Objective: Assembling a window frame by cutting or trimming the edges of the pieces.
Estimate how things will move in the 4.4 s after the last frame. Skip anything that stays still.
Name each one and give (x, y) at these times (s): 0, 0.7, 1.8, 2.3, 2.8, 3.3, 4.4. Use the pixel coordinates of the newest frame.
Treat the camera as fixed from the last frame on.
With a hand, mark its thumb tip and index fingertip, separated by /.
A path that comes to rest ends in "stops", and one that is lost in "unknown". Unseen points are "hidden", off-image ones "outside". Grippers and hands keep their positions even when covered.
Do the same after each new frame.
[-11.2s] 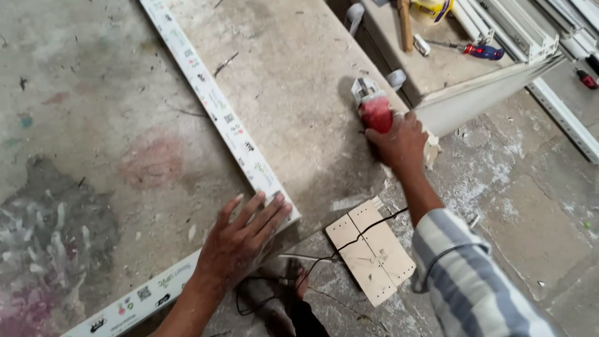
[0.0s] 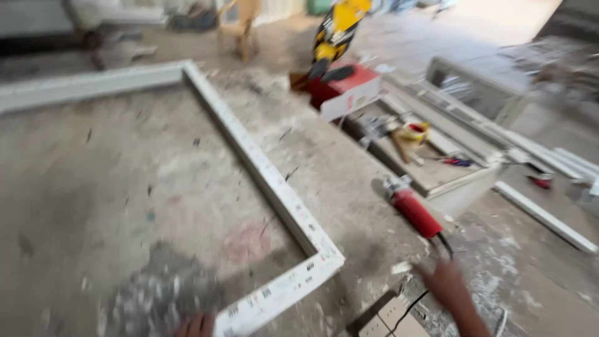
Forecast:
red corded power trimmer: (413, 210) (413, 229) hidden hidden (539, 321) (478, 322) hidden
white uPVC window frame: hidden (197, 313) (186, 325) (193, 312) (192, 314) (189, 308) (272, 291)
right hand: (409, 266)/(429, 256) (408, 240)/(406, 240) unknown

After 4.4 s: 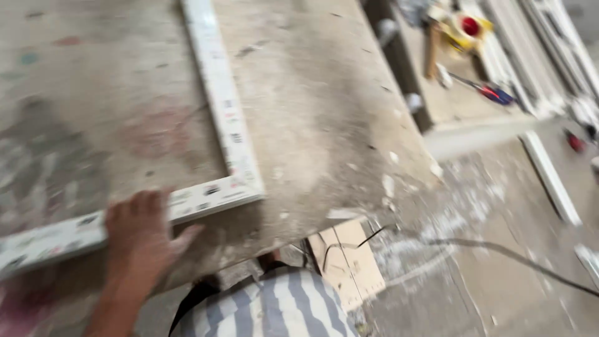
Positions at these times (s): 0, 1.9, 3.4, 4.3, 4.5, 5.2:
red corded power trimmer: hidden (392, 265) (307, 210) stops
white uPVC window frame: (192, 201) (103, 255) (106, 226) stops
left hand: (199, 229)/(164, 189) (219, 243)/(183, 199) (268, 220)/(197, 175) stops

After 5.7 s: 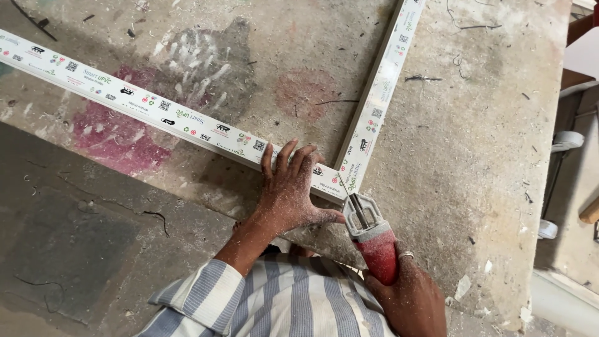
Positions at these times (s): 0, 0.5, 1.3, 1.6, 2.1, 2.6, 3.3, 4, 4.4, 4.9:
red corded power trimmer: (376, 246) (374, 243) (370, 240) (371, 239) (368, 240) (370, 237) (368, 233) stops
right hand: (366, 279)/(391, 251) (363, 272)/(393, 239) (362, 270)/(386, 243) (361, 269)/(384, 249) (361, 269)/(383, 243) (360, 266)/(383, 245) (358, 261)/(384, 238) (358, 262)/(380, 245) (358, 261)/(380, 240) (358, 262)/(377, 246)

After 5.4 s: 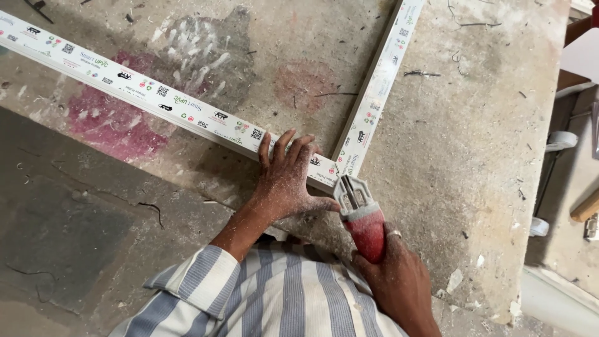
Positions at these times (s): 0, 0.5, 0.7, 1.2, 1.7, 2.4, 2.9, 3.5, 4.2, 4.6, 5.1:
red corded power trimmer: (364, 226) (368, 231) (364, 229) (377, 242) (375, 243) (346, 288) (304, 269) (304, 261) (305, 270) (298, 259) (297, 257)
white uPVC window frame: (237, 132) (238, 129) (236, 130) (236, 130) (235, 131) (226, 149) (226, 152) (230, 155) (229, 158) (232, 158) (234, 158)
left hand: (337, 214)/(313, 146) (335, 213)/(314, 144) (333, 214)/(313, 145) (331, 217)/(315, 145) (327, 220)/(318, 147) (290, 204)/(303, 164) (298, 199)/(302, 165) (293, 202)/(305, 168) (297, 201)/(307, 169) stops
right hand: (355, 257)/(380, 237) (355, 261)/(382, 242) (353, 258)/(377, 241) (366, 271)/(398, 241) (360, 269)/(389, 247) (351, 274)/(333, 280) (314, 257)/(295, 255) (315, 246)/(298, 253) (314, 254)/(298, 259) (309, 246)/(294, 243) (308, 242)/(293, 240)

